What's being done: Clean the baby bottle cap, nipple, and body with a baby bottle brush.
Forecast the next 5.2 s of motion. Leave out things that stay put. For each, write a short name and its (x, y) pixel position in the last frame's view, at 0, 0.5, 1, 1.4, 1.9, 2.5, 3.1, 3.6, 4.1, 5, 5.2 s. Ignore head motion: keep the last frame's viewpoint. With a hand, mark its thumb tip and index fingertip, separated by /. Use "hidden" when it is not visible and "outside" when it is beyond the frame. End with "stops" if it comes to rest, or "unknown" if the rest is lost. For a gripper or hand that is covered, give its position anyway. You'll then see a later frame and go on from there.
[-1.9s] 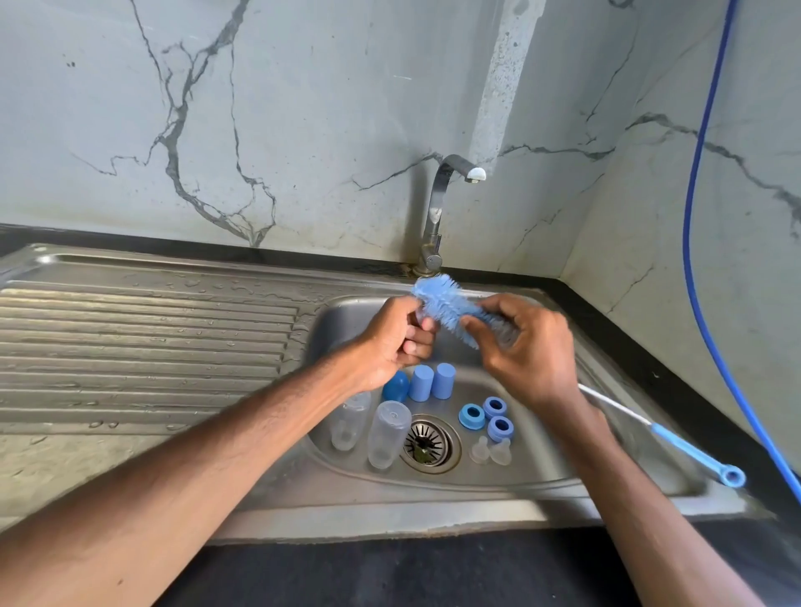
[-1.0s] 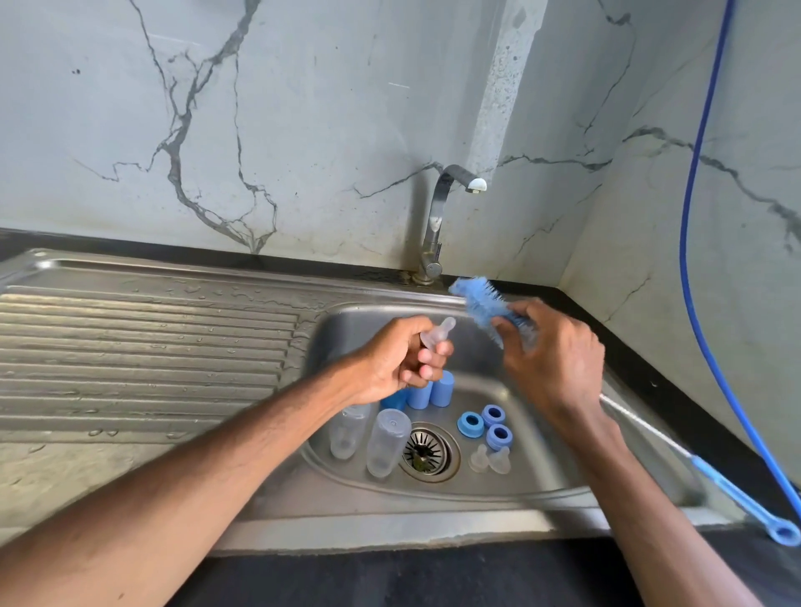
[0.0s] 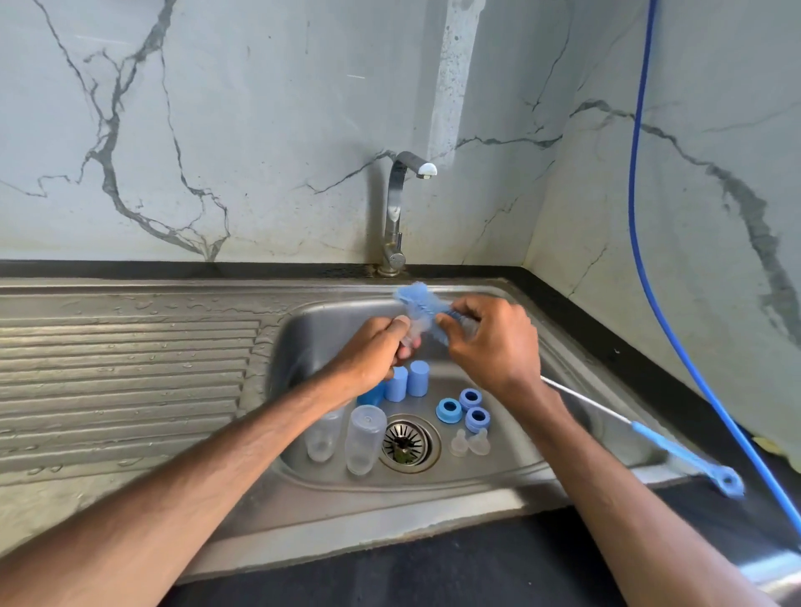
blue and white bottle brush: (444, 318) (432, 320) (475, 328) (489, 317) (494, 314) (489, 317) (486, 321) (484, 320) (480, 320) (434, 348) (444, 354)
clear bottle nipple: (412, 330) (403, 335) (428, 355) (480, 403) (505, 434) (501, 446) stops
left hand: (403, 317)/(416, 345) (395, 319)/(409, 343) (437, 364)/(443, 357) (492, 417)/(488, 403) (506, 445)/(509, 425) (467, 439)/(477, 425) (459, 446)/(478, 427) (499, 454)/(507, 436) (504, 438)/(508, 428) (414, 416)/(395, 385) (392, 456)/(388, 399)
right hand: (442, 314)/(453, 321) (429, 315)/(439, 321) (472, 321)/(480, 330) (489, 312)/(496, 321) (498, 309)/(502, 319) (491, 311)/(498, 326) (486, 314)/(494, 328) (479, 313)/(490, 327) (475, 316)/(487, 329) (425, 353)/(429, 336) (440, 377)/(434, 341)

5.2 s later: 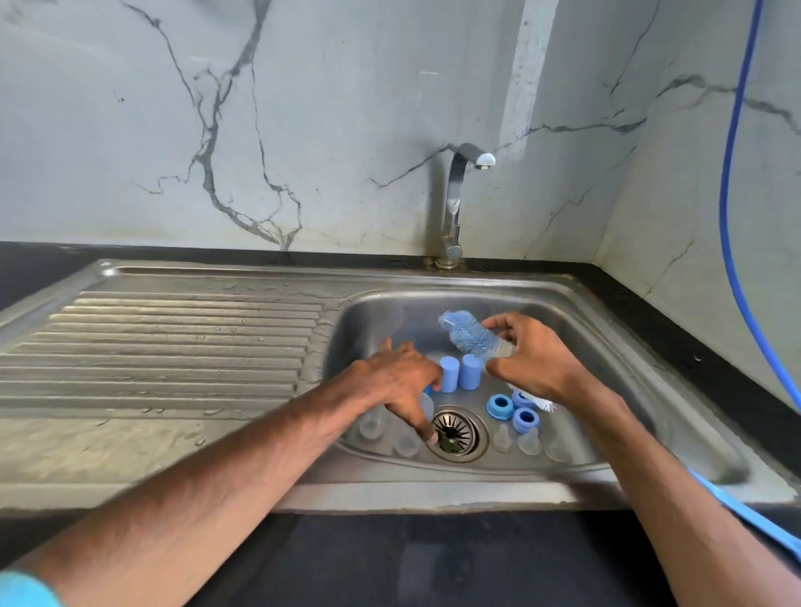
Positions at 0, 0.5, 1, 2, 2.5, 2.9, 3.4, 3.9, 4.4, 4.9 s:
blue and white bottle brush: (493, 345) (494, 351) (489, 328) (488, 340) (456, 327) (469, 321) (469, 328) (474, 321) (468, 314) (471, 324)
clear baby bottle body: (411, 429) (444, 383) (406, 294) (439, 312) (389, 302) (404, 286) (399, 292) (409, 274) stops
left hand: (436, 440)/(437, 386) (455, 391)/(455, 354) (390, 275)/(395, 291) (447, 288)/(451, 312) (391, 276)/(393, 302) (414, 264)/(418, 284) (414, 269)/(409, 292) (418, 250)/(433, 281) (414, 253)/(433, 274) (412, 253)/(433, 282)
right hand: (488, 368)/(484, 332) (505, 368)/(498, 346) (491, 337)/(485, 312) (476, 350)/(497, 297) (470, 354)/(467, 318) (485, 333)/(501, 351) (453, 348)/(474, 312) (503, 332)/(476, 350) (486, 342)/(459, 338) (485, 320)/(473, 323)

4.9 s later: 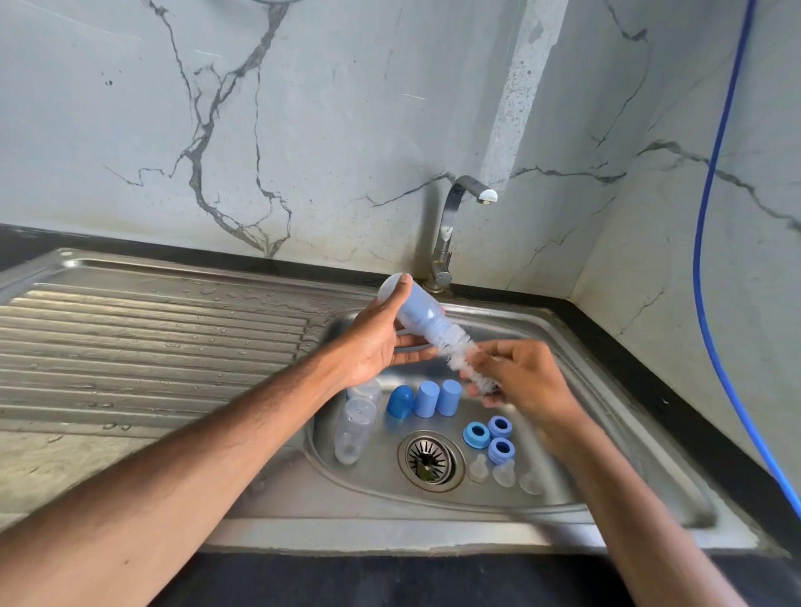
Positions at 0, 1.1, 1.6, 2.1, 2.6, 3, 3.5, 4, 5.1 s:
blue and white bottle brush: (463, 354) (460, 349) (464, 344) (466, 346) (462, 355) (475, 342) (447, 353) (465, 330) (447, 354)
clear baby bottle body: (416, 308) (421, 315) (414, 295) (429, 307) (393, 302) (346, 294) (401, 314) (406, 328) (415, 311)
left hand: (411, 278)/(425, 307) (422, 288)/(427, 312) (408, 267)/(417, 289) (428, 285)/(436, 308) (385, 272)/(392, 293) (342, 264)/(346, 285) (388, 298)/(411, 313) (406, 293)/(434, 317) (413, 280)/(440, 311)
right hand: (478, 351)/(465, 353) (474, 347)/(468, 375) (484, 341)/(476, 371) (482, 348)/(471, 372) (480, 349)/(476, 378) (494, 338)/(489, 369) (449, 362)/(454, 381) (469, 336)/(472, 355) (452, 363)/(455, 369)

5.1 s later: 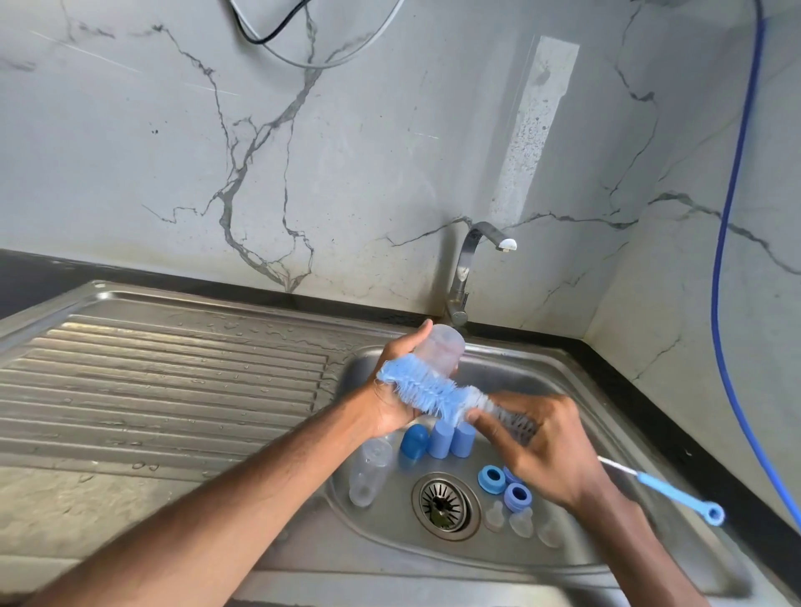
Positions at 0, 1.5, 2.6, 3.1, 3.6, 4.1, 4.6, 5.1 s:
blue and white bottle brush: (469, 402) (487, 398) (481, 405) (507, 380) (493, 389) (489, 391) (496, 382) (503, 378)
clear baby bottle body: (436, 354) (436, 367) (438, 368) (430, 374) (426, 368) (426, 373) (428, 374) (458, 390)
left hand: (435, 325)/(460, 355) (435, 342)/(456, 366) (438, 335)/(461, 365) (438, 355)/(461, 366) (423, 325)/(451, 355) (432, 341)/(450, 366) (430, 323)/(463, 366) (474, 388)/(474, 372)
right hand: (475, 412)/(476, 417) (489, 402)/(495, 422) (482, 408)/(492, 426) (505, 384)/(511, 406) (494, 393)/(498, 412) (488, 394)/(495, 418) (493, 386)/(504, 417) (506, 382)/(515, 410)

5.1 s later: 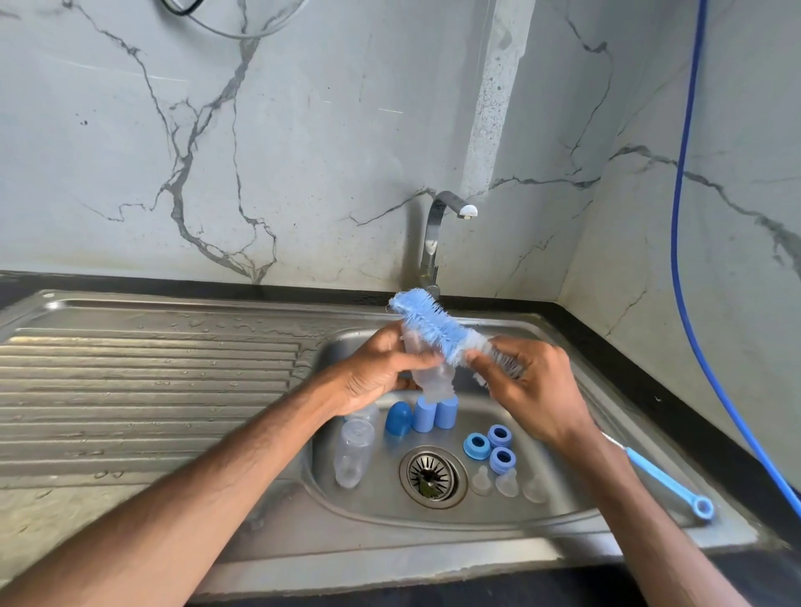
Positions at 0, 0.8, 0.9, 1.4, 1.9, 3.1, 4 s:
blue and white bottle brush: (471, 345) (472, 348) (462, 353) (462, 353) (501, 345) (454, 376) (450, 385)
clear baby bottle body: (429, 363) (423, 358) (420, 362) (416, 359) (428, 441) (392, 480) (392, 476)
left hand: (444, 359)/(445, 344) (448, 384)/(435, 338) (449, 383)/(436, 346) (444, 382)/(434, 345) (435, 471)/(441, 423) (392, 500)/(420, 449) (347, 468)/(374, 418)
right hand: (473, 349)/(485, 376) (470, 351)/(485, 381) (466, 354)/(484, 386) (461, 356)/(475, 385) (502, 346)/(517, 372) (453, 378)/(471, 400) (448, 389)/(464, 408)

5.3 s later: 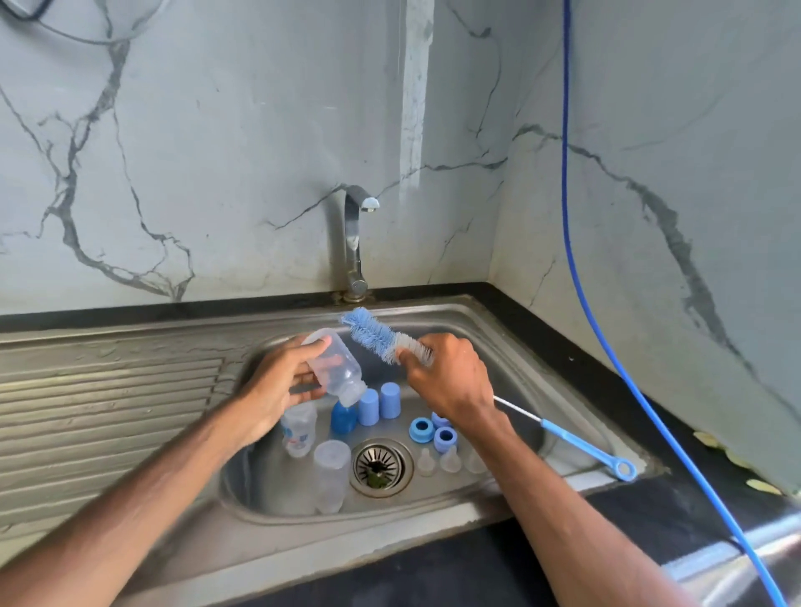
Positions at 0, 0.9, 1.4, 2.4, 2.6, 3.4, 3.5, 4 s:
blue and white bottle brush: (403, 348) (383, 365) (348, 356) (371, 358) (349, 352) (377, 348) stops
clear baby bottle body: (334, 365) (318, 356) (279, 346) (294, 331) (288, 337) (295, 330) (294, 333) (270, 337)
left hand: (331, 344)/(332, 345) (341, 326)/(348, 341) (292, 313)/(293, 333) (308, 303)/(325, 310) (300, 308)/(310, 320) (315, 310)/(326, 307) (316, 315)/(324, 309) (293, 297)/(302, 304)
right hand: (404, 350)/(422, 370) (382, 369)/(406, 389) (369, 365)/(368, 360) (404, 361)/(376, 372) (358, 354)/(385, 333) (376, 351)/(370, 359) stops

